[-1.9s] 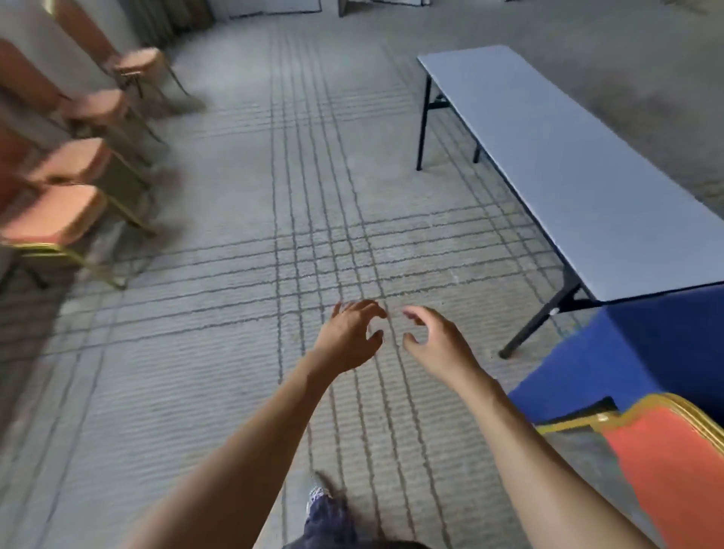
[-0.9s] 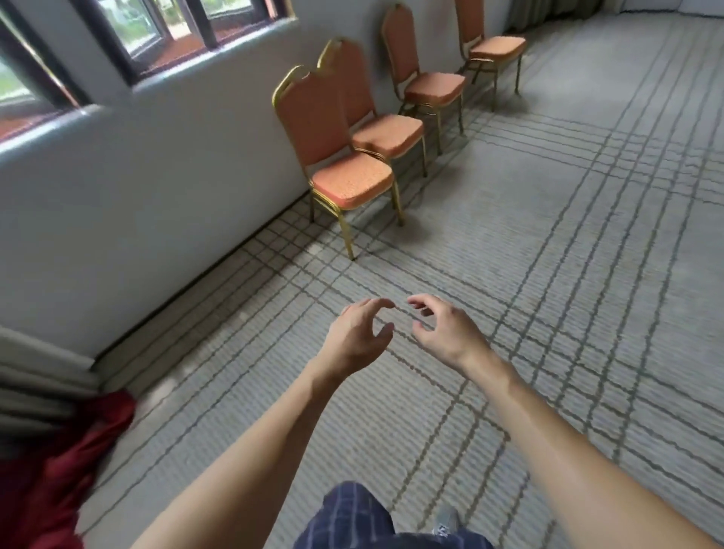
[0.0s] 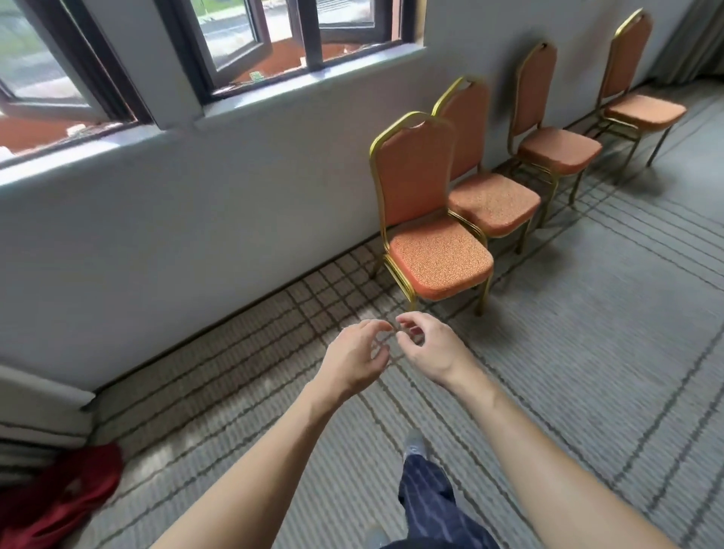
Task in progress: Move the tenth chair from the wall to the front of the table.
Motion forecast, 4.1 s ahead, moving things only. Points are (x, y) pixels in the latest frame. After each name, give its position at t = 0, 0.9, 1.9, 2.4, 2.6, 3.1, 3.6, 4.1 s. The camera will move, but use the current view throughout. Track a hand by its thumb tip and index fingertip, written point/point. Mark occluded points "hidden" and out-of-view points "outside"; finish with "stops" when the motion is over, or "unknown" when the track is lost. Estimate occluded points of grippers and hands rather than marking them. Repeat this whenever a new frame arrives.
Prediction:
orange banquet chair with gold frame: (428, 230) (428, 230) (428, 230) (425, 236) (424, 239) (443, 254) (445, 256) (456, 261)
left hand: (386, 348)/(389, 329) (358, 156)/(363, 150) (396, 107)/(411, 103) (405, 116)/(420, 120) (408, 118)/(419, 122) (437, 120)/(441, 119) (475, 137)/(482, 133) (503, 147)/(512, 148)
right hand: (398, 333)/(396, 321) (367, 153)/(365, 153) (399, 108)/(408, 111) (398, 112)/(408, 124) (399, 113)/(406, 123) (423, 116)/(421, 126) (464, 131)/(464, 141) (495, 148)/(492, 155)

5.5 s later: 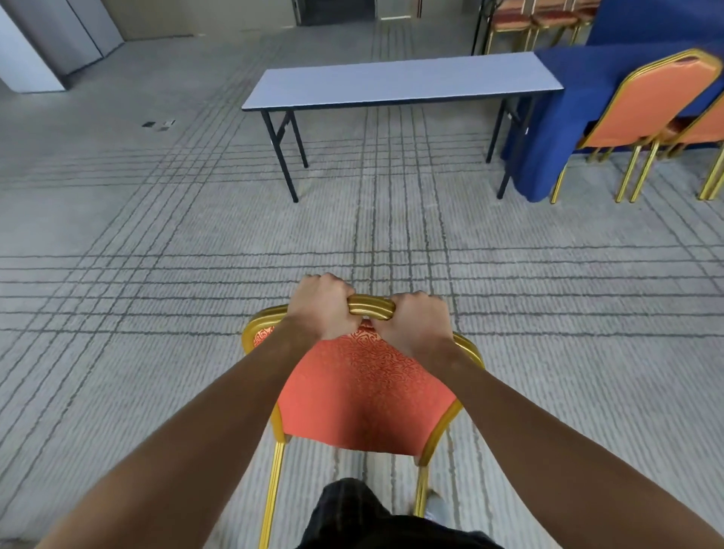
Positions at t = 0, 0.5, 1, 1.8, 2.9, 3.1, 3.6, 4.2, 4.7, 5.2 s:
orange banquet chair with gold frame: (362, 391) (396, 283) (422, 211) (446, 160) (474, 112) (479, 107) (481, 122) (480, 140) stops
left hand: (353, 312)/(341, 314) (394, 186)/(385, 185) (422, 121)/(414, 121) (451, 73)/(444, 75) (482, 28)/(478, 30) (487, 27)/(483, 28) (500, 66)/(492, 68) (500, 89)/(497, 95) (497, 82)/(496, 89) (492, 78)/(494, 78)
right hand: (372, 308)/(394, 321) (410, 183)/(423, 190) (434, 118)/(446, 126) (459, 73)/(468, 79) (489, 29)/(496, 33) (494, 28)/(502, 29) (500, 66)/(505, 68) (504, 87)/(505, 90) (501, 83)/(502, 89) (497, 76)/(499, 82)

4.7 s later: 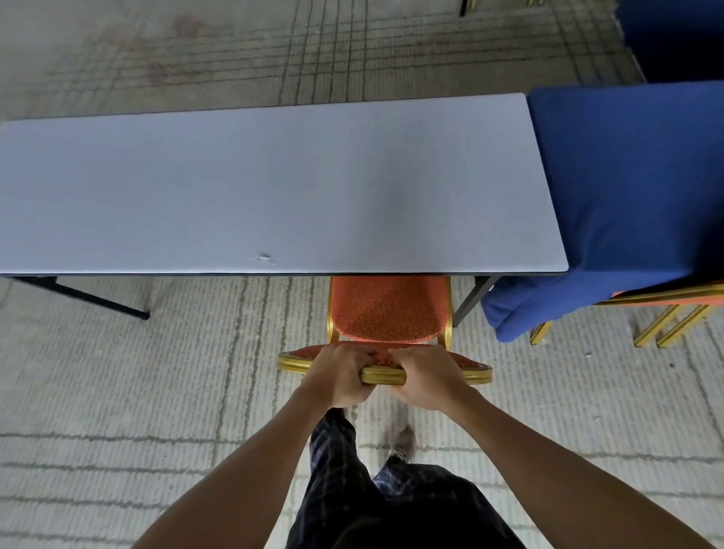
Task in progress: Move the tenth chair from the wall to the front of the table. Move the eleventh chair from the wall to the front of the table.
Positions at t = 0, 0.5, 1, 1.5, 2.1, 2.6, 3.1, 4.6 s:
orange banquet chair with gold frame: (388, 334) (393, 292) (402, 276) (400, 278) (409, 257) stops
left hand: (372, 376)/(375, 376) (382, 306)/(389, 295) (392, 281)/(396, 277) (392, 283)/(391, 264) (307, 355)/(292, 310) outside outside unknown
right hand: (385, 377)/(394, 370) (392, 302)/(403, 301) (407, 280)/(412, 275) (408, 285)/(411, 279) (307, 362)/(300, 314) outside outside unknown

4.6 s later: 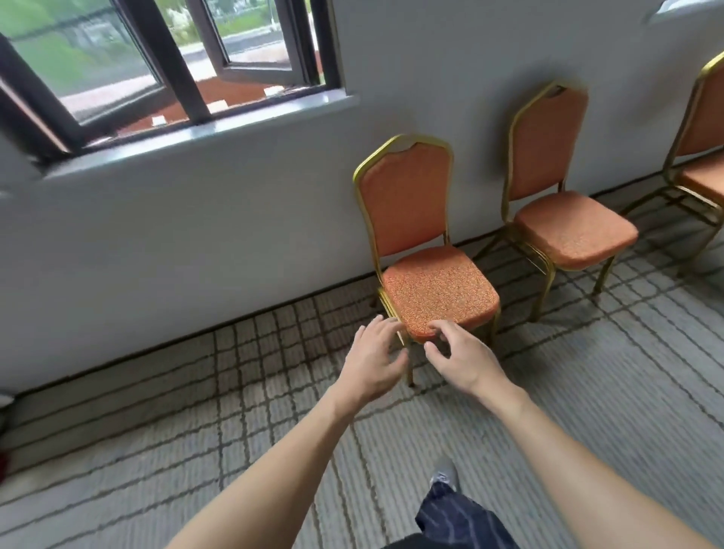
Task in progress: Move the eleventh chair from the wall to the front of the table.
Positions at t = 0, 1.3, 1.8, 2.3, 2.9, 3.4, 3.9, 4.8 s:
orange banquet chair with gold frame: (425, 258) (425, 258) (421, 255) (419, 262) (438, 285) (443, 291) (469, 308) (483, 395)
left hand: (405, 351)/(405, 326) (354, 151)/(364, 145) (372, 142)/(391, 130) (379, 136)/(404, 124) (419, 145)/(432, 143) (469, 165)/(471, 163) (519, 198)/(518, 186) (572, 307)/(581, 304)
right hand: (427, 343)/(428, 324) (361, 145)/(370, 143) (381, 142)/(390, 146) (387, 144)/(398, 147) (408, 142)/(416, 149) (451, 160)/(448, 171) (502, 190)/(486, 200) (553, 305)/(534, 319)

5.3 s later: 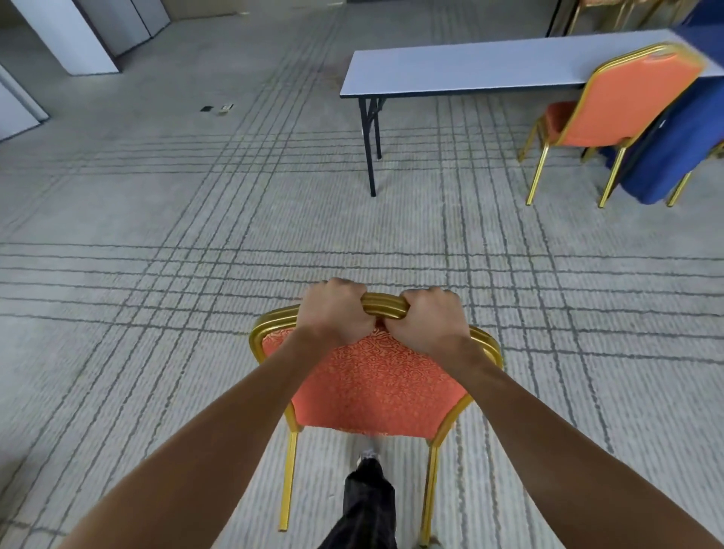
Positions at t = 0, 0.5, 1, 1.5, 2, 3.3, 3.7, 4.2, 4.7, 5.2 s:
orange banquet chair with gold frame: (376, 385) (419, 218) (484, 134) (514, 81) (533, 42) (553, 30) stops
left hand: (369, 308)/(355, 309) (415, 161)/(407, 163) (481, 94)/(478, 92) (511, 51)/(506, 54) (529, 23)/(526, 22) (545, 32)/(543, 33) (547, 34)/(544, 37) (536, 31)/(537, 32) (536, 34)/(535, 35) (538, 38)/(539, 36)
right hand: (388, 308)/(407, 319) (432, 163)/(447, 168) (495, 94)/(505, 102) (521, 49)/(532, 56) (539, 21)/(547, 26) (555, 31)/(562, 32) (554, 33)/(562, 37) (545, 28)/(557, 27) (543, 32)/(553, 33) (545, 36)/(554, 39)

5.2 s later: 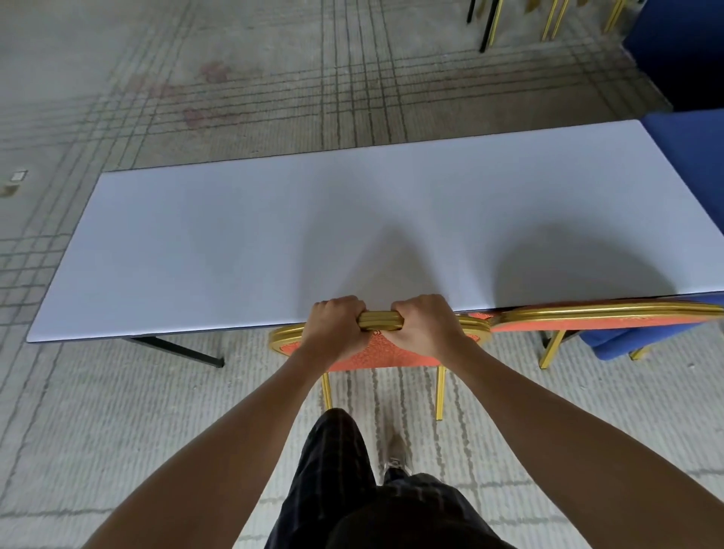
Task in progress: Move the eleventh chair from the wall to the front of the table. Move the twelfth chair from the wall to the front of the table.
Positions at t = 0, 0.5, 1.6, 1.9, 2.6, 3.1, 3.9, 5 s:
orange banquet chair with gold frame: (380, 346) (385, 351) (389, 325) (396, 329) (382, 332) (334, 375) hidden hidden
left hand: (364, 324)/(362, 327) (380, 361)/(376, 359) (369, 335)/(387, 321) (373, 339)/(391, 325) (367, 347)/(377, 320) (157, 486)/(134, 452) outside unknown
right hand: (380, 323)/(403, 327) (391, 363)/(409, 362) (420, 333)/(391, 324) (432, 336)/(398, 330) (394, 348)/(382, 329) (157, 488)/(150, 441) outside unknown

